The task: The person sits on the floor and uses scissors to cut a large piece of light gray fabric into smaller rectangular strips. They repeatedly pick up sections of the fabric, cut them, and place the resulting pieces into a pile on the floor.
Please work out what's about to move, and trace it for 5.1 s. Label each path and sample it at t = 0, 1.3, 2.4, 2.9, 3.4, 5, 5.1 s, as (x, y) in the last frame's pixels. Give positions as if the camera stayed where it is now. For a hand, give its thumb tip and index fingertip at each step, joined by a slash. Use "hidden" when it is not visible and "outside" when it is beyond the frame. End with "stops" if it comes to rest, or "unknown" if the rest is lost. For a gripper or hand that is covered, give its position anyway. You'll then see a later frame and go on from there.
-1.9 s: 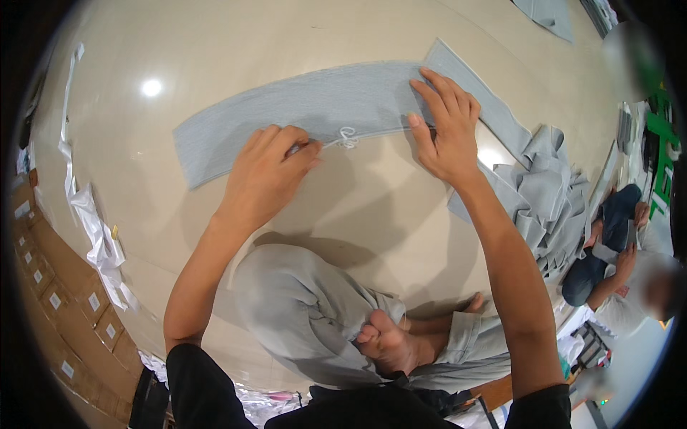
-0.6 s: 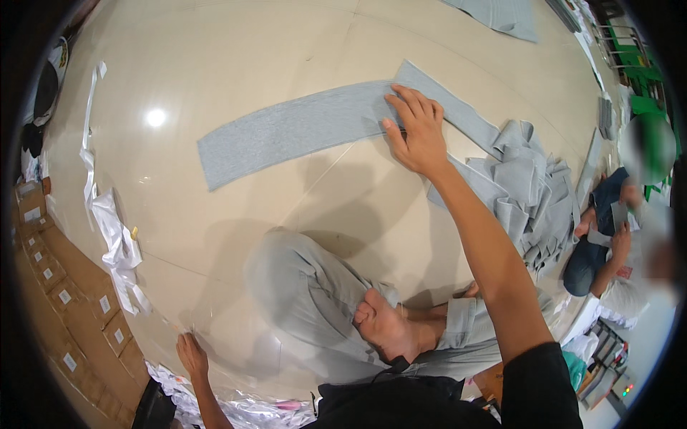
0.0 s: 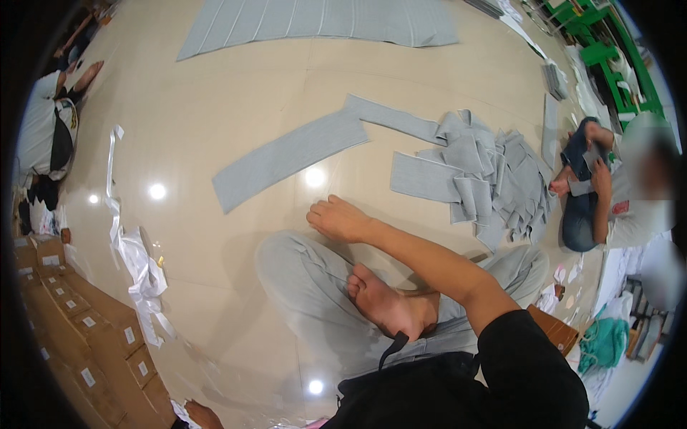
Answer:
light gray fabric strip: (397, 119) (397, 119) (397, 119) (397, 119) (397, 119) (428, 185) (433, 188)
left hand: (197, 400)/(191, 399) (278, 248)/(278, 238) (215, 273)/(203, 267) (373, 289)/(383, 268) (419, 233)/(417, 217) (405, 170)/(417, 179) (412, 157)/(425, 164)
right hand: (320, 228)/(322, 223) (342, 262)/(336, 251) (261, 169)/(260, 172) (384, 291)/(370, 258) (486, 382)/(492, 372) (435, 205)/(430, 189) (452, 199)/(448, 179)

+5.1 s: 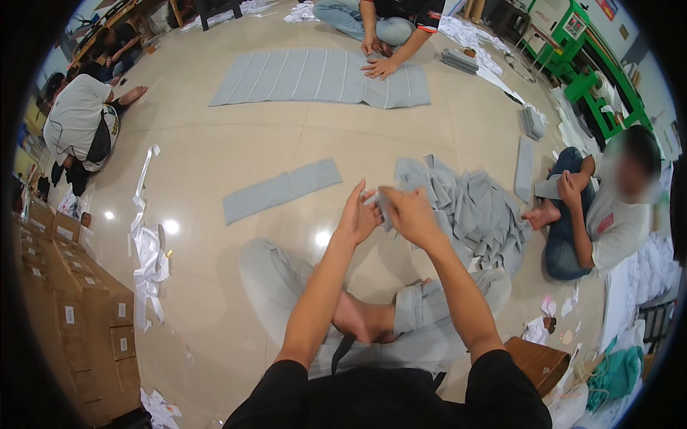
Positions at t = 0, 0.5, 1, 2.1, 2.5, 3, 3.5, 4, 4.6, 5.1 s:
light gray fabric strip: (385, 210) (335, 236) (302, 195) hidden hidden hidden hidden hidden hidden hidden
bunch of gray fabric strips: (470, 210) (470, 210) (470, 210) (447, 184) (603, 228) (555, 220) (454, 204) (452, 202) (459, 211) (459, 211)
light gray fabric strip: hidden hidden hidden hidden hidden hidden hidden hidden (412, 189) (324, 137)
left hand: (364, 183)/(380, 192) (316, 214)/(310, 220) (267, 208)/(246, 201) (477, 203)/(451, 177) (596, 265)/(617, 218) (552, 243)/(555, 195) (415, 211)/(395, 198) (405, 221)/(396, 223) (393, 243)/(389, 238) (284, 162)/(288, 154)
right hand: (389, 208)/(385, 193) (360, 277)/(352, 266) (345, 216)/(348, 197) (477, 205)/(467, 200) (587, 278)/(588, 273) (547, 250)/(543, 235) (484, 226)/(491, 223) (449, 230)/(463, 227) (431, 180)/(433, 181) (366, 93)/(350, 89)

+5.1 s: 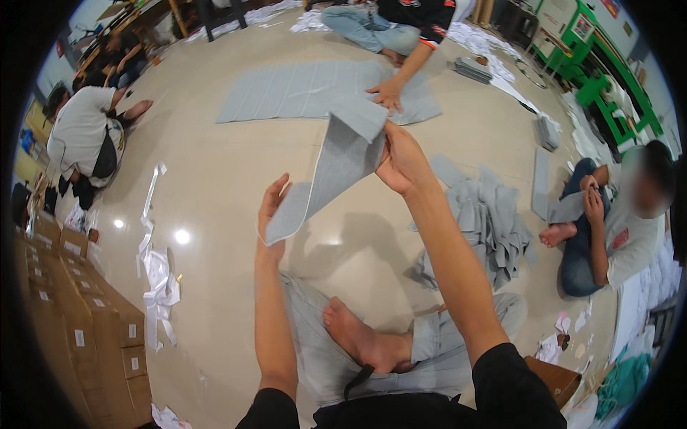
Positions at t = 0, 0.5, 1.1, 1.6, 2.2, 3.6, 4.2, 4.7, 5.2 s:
light gray fabric strip: (335, 166) (333, 218) (324, 216) (322, 220) (314, 228) stops
left hand: (294, 195)/(297, 185) (274, 242)/(270, 244) (280, 239)/(266, 230) (268, 215)/(271, 199) (324, 239)/(300, 243) (359, 241)/(332, 212) (360, 247)/(333, 214) (355, 247)/(329, 213) (341, 245)/(322, 215)
right hand: (381, 120)/(363, 115) (375, 238)/(376, 236) (407, 202)/(412, 195) (369, 258)/(370, 247) (306, 183)/(303, 175) (384, 230)/(382, 220) (386, 228)/(386, 227) (438, 246)/(437, 242) (518, 354)/(520, 353)

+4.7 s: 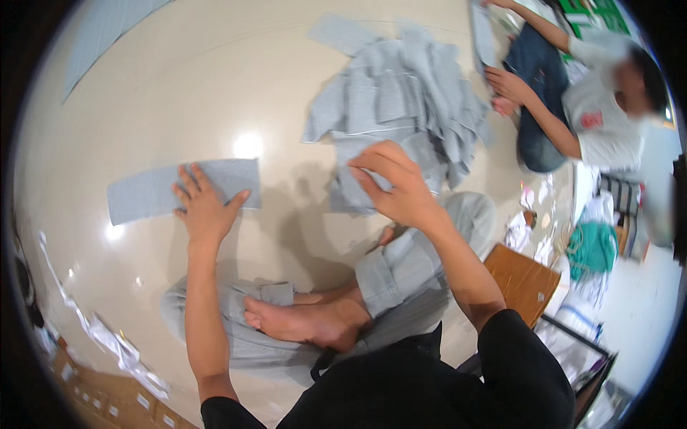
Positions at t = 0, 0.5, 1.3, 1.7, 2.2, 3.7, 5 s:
light gray fabric strip: (182, 187) (182, 187) (182, 187) (182, 187) (182, 187) (179, 213) (194, 310)
black scissors: hidden (472, 256) (501, 241) (335, 211) (316, 207) (348, 205) (467, 290)
left hand: (244, 194)/(191, 167) (227, 193)/(187, 168) (258, 172)/(259, 162) (249, 159)/(250, 159) (249, 159)/(251, 159) (186, 172)/(164, 158) (341, 172)/(326, 177)
right hand: (361, 172)/(357, 168) (492, 256)/(494, 254) (488, 259)/(484, 250) (342, 246)/(362, 224) (320, 242)/(340, 221) (346, 210)/(354, 204) (445, 286)/(453, 284)

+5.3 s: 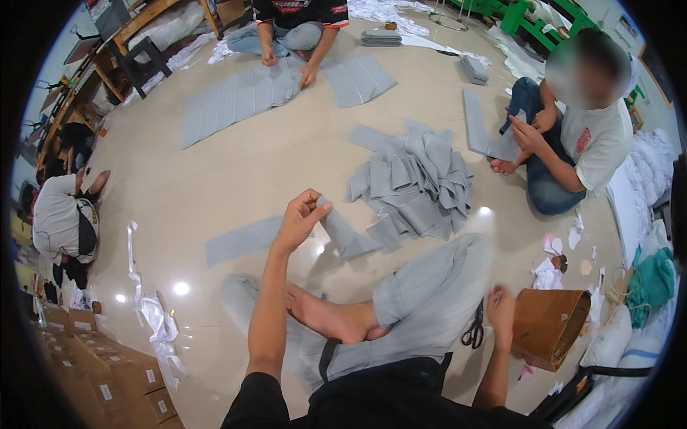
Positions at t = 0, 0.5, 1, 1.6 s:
light gray fabric strip: (346, 233) (307, 258) (355, 222) (337, 196)
left hand: (333, 207)/(328, 208) (294, 255)/(291, 245) (338, 296)/(332, 288) (277, 282)/(279, 275)
right hand: (492, 296)/(496, 295) (328, 255)/(324, 240) (350, 170)/(358, 168) (391, 93)/(391, 112)

